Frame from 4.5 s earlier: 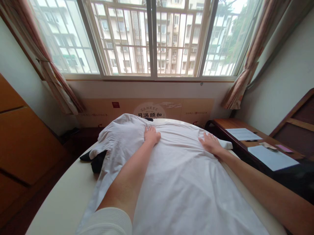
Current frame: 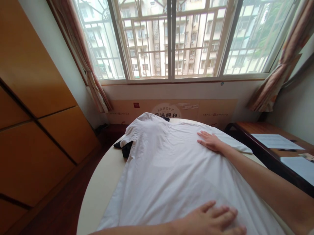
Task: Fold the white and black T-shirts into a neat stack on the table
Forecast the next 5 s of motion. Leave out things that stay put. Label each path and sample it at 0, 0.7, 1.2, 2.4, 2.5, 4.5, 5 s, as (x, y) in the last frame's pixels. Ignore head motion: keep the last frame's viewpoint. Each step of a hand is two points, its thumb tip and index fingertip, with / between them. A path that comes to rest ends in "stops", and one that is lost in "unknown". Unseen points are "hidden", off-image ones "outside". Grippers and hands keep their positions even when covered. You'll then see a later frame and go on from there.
white T-shirt: (174, 171) (174, 169) (174, 167) (179, 165) (179, 165) (169, 164) (170, 164)
right hand: (198, 140)/(197, 133) (198, 139)/(197, 133) (182, 134)/(181, 128) (187, 127)/(188, 124) (189, 128)/(190, 124) (200, 129)/(204, 129) (212, 131)/(212, 132)

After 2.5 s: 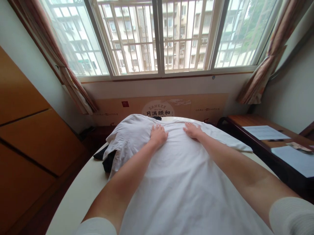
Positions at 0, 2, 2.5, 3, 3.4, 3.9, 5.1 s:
white T-shirt: (176, 171) (164, 174) (164, 175) (161, 180) (157, 179) (160, 178) (174, 176)
left hand: (169, 133)/(164, 128) outside outside outside outside outside outside
right hand: (184, 127)/(184, 123) (197, 129)/(200, 128) (210, 130)/(210, 131) unknown

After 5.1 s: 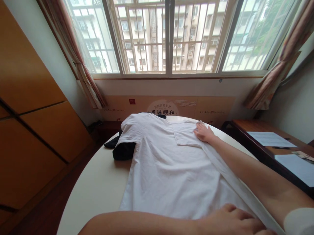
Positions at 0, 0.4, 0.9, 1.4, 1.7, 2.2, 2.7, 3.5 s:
white T-shirt: (174, 168) (178, 167) (178, 165) (177, 164) (177, 164) (177, 166) (178, 179) (175, 169)
left hand: outside (177, 125)/(171, 123) (176, 126)/(174, 125) (172, 126)/(172, 121) (171, 126)/(169, 119) (185, 140)/(182, 133) (205, 160)/(207, 159) outside
right hand: (194, 130)/(196, 124) (194, 127)/(197, 124) (199, 121)/(200, 120) (200, 122)/(199, 119) (200, 123)/(200, 121) (194, 136)/(195, 131) (198, 137)/(199, 131) (198, 137)/(199, 131)

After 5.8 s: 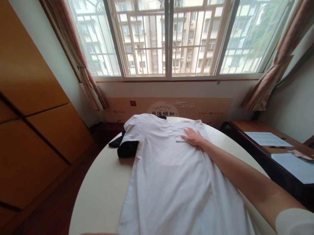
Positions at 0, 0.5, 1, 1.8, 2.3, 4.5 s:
white T-shirt: (174, 166) (173, 168) (173, 165) (176, 163) (181, 162) (196, 165)

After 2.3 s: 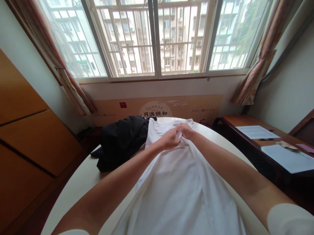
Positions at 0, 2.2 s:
white T-shirt: (172, 168) (188, 170)
left hand: (178, 141)/(179, 136) (166, 141)/(166, 136)
right hand: (174, 128)/(175, 127) (188, 123)/(189, 126)

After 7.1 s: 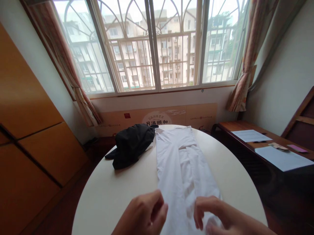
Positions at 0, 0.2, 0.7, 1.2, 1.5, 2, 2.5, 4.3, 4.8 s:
white T-shirt: (183, 171) (183, 171) (184, 170) (183, 169) (183, 169) (184, 169) (184, 170) (176, 161) (177, 154)
left hand: (165, 194)/(162, 204) (180, 157)/(179, 155) (183, 142)/(183, 143) (183, 139)/(181, 143) (183, 144)/(186, 144) (183, 159)/(181, 151) (165, 185)/(158, 193) (154, 194)/(151, 191) (142, 163)/(145, 160)
right hand: (198, 222)/(200, 223) (192, 164)/(194, 169) (187, 147)/(185, 147) (179, 152)/(179, 154) (188, 135)/(189, 135) (187, 132)/(186, 129) (168, 157)/(166, 148) (183, 169)/(182, 167) (194, 160)/(193, 164)

